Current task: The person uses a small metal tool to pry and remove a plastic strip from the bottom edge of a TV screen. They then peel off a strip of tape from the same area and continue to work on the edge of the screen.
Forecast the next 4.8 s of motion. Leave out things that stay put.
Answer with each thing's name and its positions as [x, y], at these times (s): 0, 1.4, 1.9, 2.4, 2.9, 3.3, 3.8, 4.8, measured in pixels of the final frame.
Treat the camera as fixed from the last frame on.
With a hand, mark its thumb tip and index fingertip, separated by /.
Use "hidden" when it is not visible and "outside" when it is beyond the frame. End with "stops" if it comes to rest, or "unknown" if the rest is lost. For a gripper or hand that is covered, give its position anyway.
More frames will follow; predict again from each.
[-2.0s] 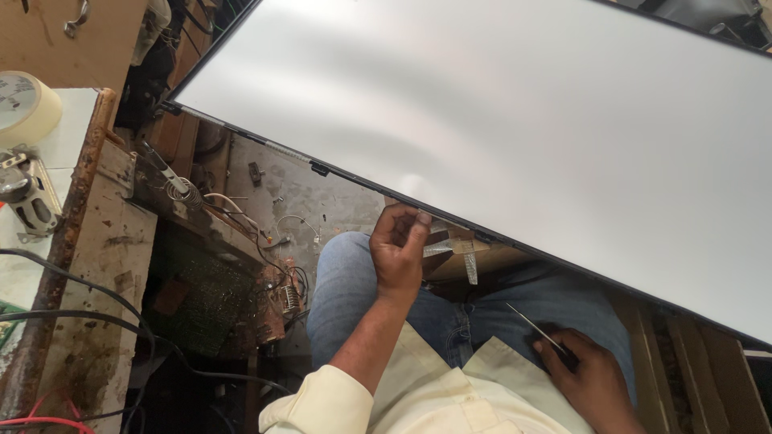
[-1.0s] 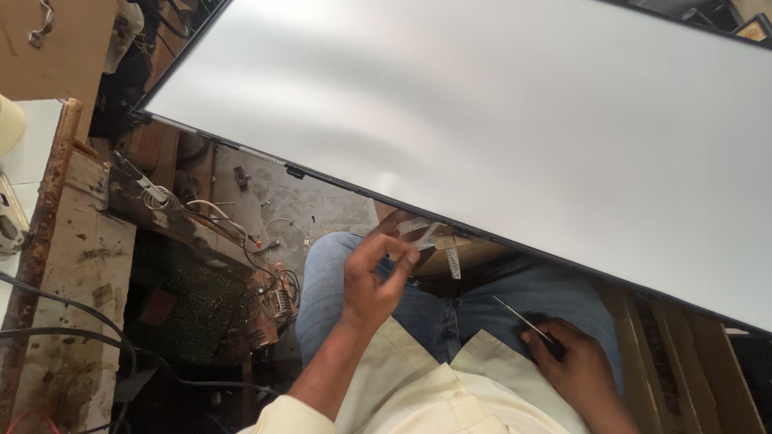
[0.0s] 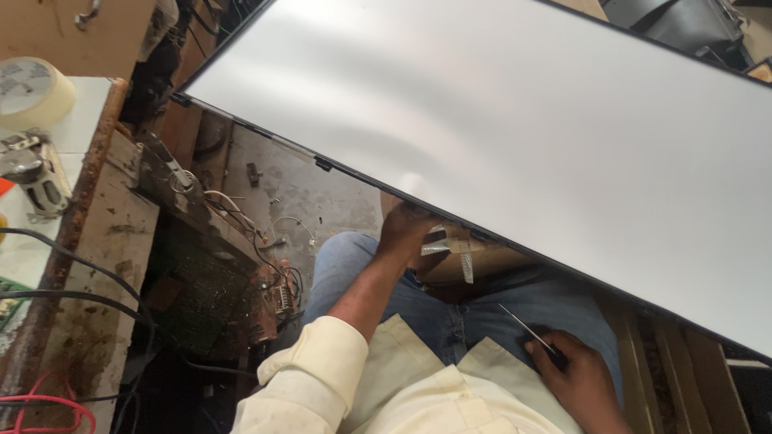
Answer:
ribbed translucent tape strip: [214, 110] [214, 110] [214, 110] [214, 110] [214, 110] [246, 179] [239, 178] [246, 184]
left hand: [441, 213]/[437, 201] [289, 141]/[298, 153] [261, 227]/[249, 199] [223, 185]/[227, 172] [225, 175]/[228, 175] [217, 178]/[225, 178] [227, 182]/[225, 175] [219, 171]/[228, 181]
right hand: [529, 346]/[539, 343] [535, 346]/[542, 350] [545, 333]/[549, 337] [542, 330]/[548, 336] [537, 325]/[543, 327] [539, 329]/[543, 332] [545, 337]/[543, 338] [549, 342]/[545, 340]

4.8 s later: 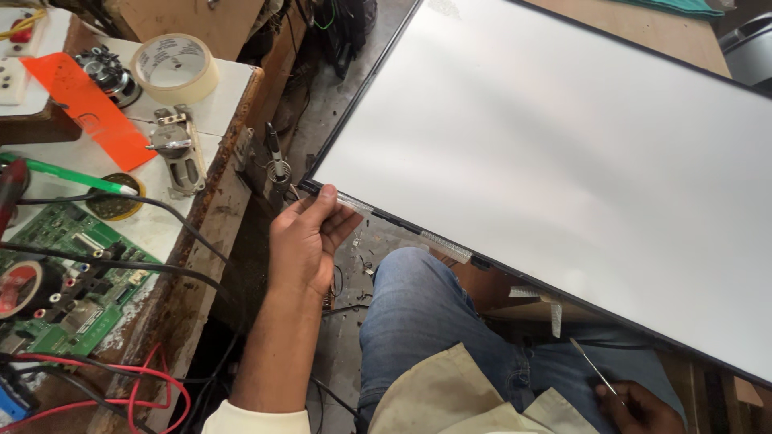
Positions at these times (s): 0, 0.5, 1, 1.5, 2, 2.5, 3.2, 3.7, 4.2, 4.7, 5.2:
thin metal pry tool: [600, 375] [601, 373] [598, 369] [600, 371] [601, 368] [597, 370] [590, 365] [587, 363] [594, 365] [607, 382] outside
ribbed translucent tape strip: [351, 203] [349, 207] [347, 208] [353, 206] [364, 209] [370, 250] [495, 335] [503, 288] hidden hidden hidden
left hand: [328, 187]/[333, 198] [327, 192]/[329, 200] [327, 194]/[326, 203] [327, 198]/[324, 202] [345, 219]/[341, 222] [336, 235]/[338, 241] [491, 323]/[482, 315] [504, 304]/[485, 279] [503, 300]/[488, 274] [501, 291]/[483, 260] [552, 327]/[541, 297]
right hand: [605, 390]/[600, 387] [603, 389]/[601, 388] [604, 389]/[601, 386] [604, 390]/[603, 389] [602, 387]/[599, 384] [597, 385]/[600, 389] [593, 383]/[591, 378] [591, 381]/[591, 378] [599, 383]/[599, 382] [610, 396]/[611, 396] outside

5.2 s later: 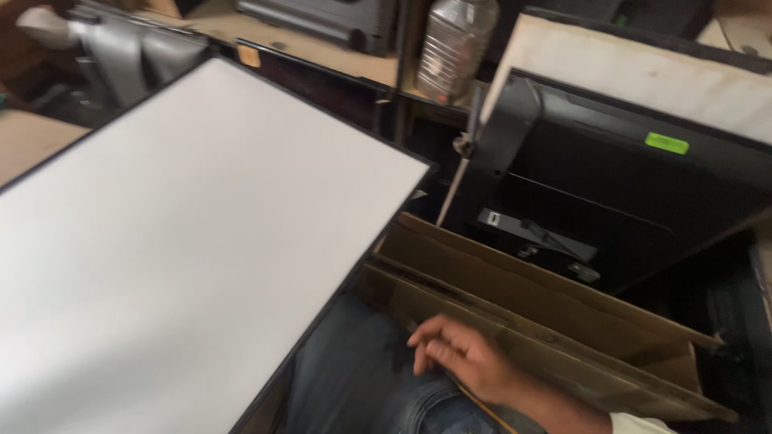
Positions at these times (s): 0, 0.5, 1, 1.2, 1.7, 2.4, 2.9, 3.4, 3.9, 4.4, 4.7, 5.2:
large white TV screen panel with black frame: [90, 295] [90, 295] [194, 258] [200, 259] [212, 261] [214, 257] [226, 241] [217, 242] [218, 238] [225, 234] stops
thin metal pry tool: [385, 332] [455, 269] [496, 251] [493, 207] [461, 205] [462, 207] [458, 219] [454, 232] [438, 237] [437, 235] [427, 236] [442, 236]
left hand: [280, 391]/[251, 388] [382, 284]/[365, 257] [396, 270]/[382, 267] [393, 271]/[380, 271] [396, 275]/[386, 271] [395, 281]/[384, 272] [442, 208]/[436, 201] [444, 205]/[432, 205] [449, 203]/[435, 201] [450, 202]/[436, 199] [450, 199]/[439, 196] [450, 196]/[437, 192]
right hand: [427, 346]/[413, 346] [454, 261]/[463, 224] [480, 241]/[470, 235] [496, 209]/[481, 202] [450, 207]/[439, 207] [453, 205]/[447, 205] [459, 201]/[444, 202] [461, 220]/[454, 222] [439, 238]/[431, 236] [439, 237]/[433, 233] [428, 238]/[424, 234] [437, 234]/[431, 237]

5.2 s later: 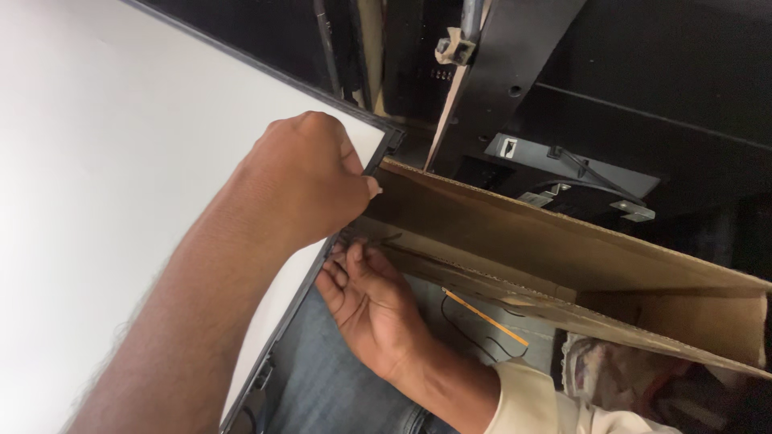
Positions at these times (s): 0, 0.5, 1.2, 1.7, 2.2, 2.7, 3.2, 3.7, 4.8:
large white TV screen panel with black frame: [72, 241] [36, 277] outside outside outside outside outside outside outside
thin metal pry tool: [365, 244] [337, 266] [299, 298] [299, 310] [290, 343] [243, 341] [255, 341] [231, 347] [227, 377]
left hand: [366, 188]/[344, 180] [328, 252]/[304, 247] [213, 417]/[194, 406] [205, 426]/[204, 409] outside outside outside outside outside
right hand: [356, 244]/[349, 246] [331, 276]/[321, 258] [299, 305]/[284, 300] [300, 306]/[294, 297] [276, 346]/[273, 345] [232, 353]/[234, 336] [241, 355]/[241, 337] [227, 358]/[225, 348] [211, 398]/[210, 375]

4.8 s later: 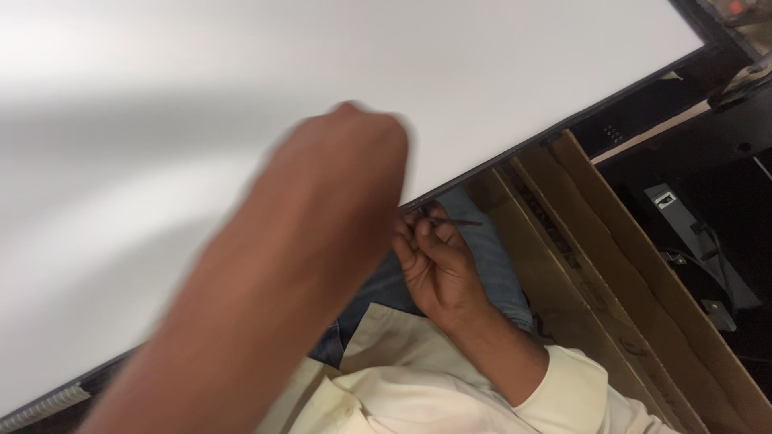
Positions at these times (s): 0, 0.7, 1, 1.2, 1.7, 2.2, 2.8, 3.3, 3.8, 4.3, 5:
large white TV screen panel with black frame: [223, 90] [242, 85] [245, 89] [244, 87] [240, 76] [225, 80] [185, 88] [187, 79] [164, 82] [175, 82] [188, 69]
thin metal pry tool: [443, 221] [418, 213] [441, 236] [411, 213] [433, 228] [445, 225] [389, 215] [385, 214] [378, 219] [373, 222] [416, 256]
left hand: [360, 200]/[343, 226] [315, 289]/[321, 261] [309, 278]/[319, 266] [311, 272]/[320, 261] [315, 281]/[318, 264] [311, 276]/[319, 262] [291, 265]/[293, 231] [291, 263]/[291, 258] [293, 261]/[289, 277] [291, 262]/[290, 283] [306, 275]/[305, 236]
right hand: [425, 226]/[426, 211] [412, 219]/[417, 211] [417, 231]/[422, 227] [402, 221]/[402, 215] [411, 223]/[411, 219] [409, 226]/[412, 221] [369, 223]/[364, 215] [374, 224]/[368, 213] [372, 223]/[366, 220] [370, 226]/[359, 228] [379, 271]/[381, 263]

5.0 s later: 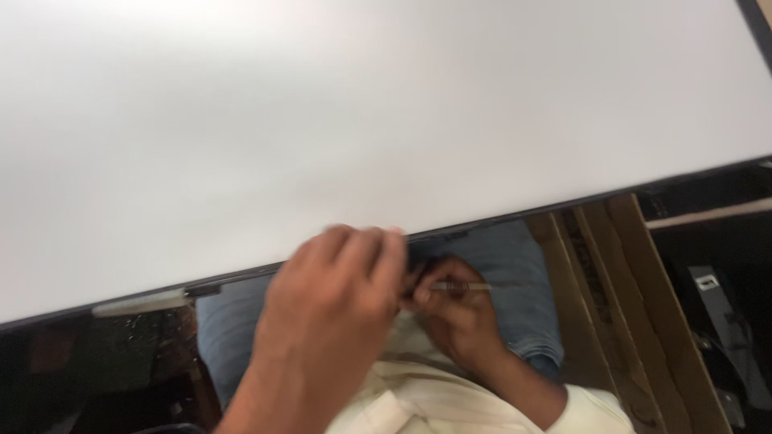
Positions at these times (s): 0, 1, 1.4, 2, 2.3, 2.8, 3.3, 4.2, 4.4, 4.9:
large white TV screen panel with black frame: [338, 66] [272, 105] [264, 108] [264, 112] [266, 108] [262, 110] [259, 111] [262, 109] [257, 110] [241, 111]
thin metal pry tool: [464, 286] hidden hidden [355, 327] hidden hidden hidden hidden [337, 298] [227, 358]
left hand: [376, 281]/[386, 243] [332, 282]/[333, 266] [333, 277]/[334, 265] [335, 276]/[344, 269] [330, 271]/[333, 258] [343, 264]/[343, 254] [339, 263]/[342, 249] [325, 269]/[328, 255] [327, 273]/[332, 264] [200, 311]/[195, 305]
right hand: [424, 291]/[428, 284] [366, 271]/[356, 240] [358, 265]/[359, 249] [364, 257]/[363, 246] [365, 257]/[363, 248] [362, 257]/[361, 245] [361, 255]/[359, 241] [363, 252]/[362, 243] [363, 253]/[362, 242] [340, 282]/[325, 250]

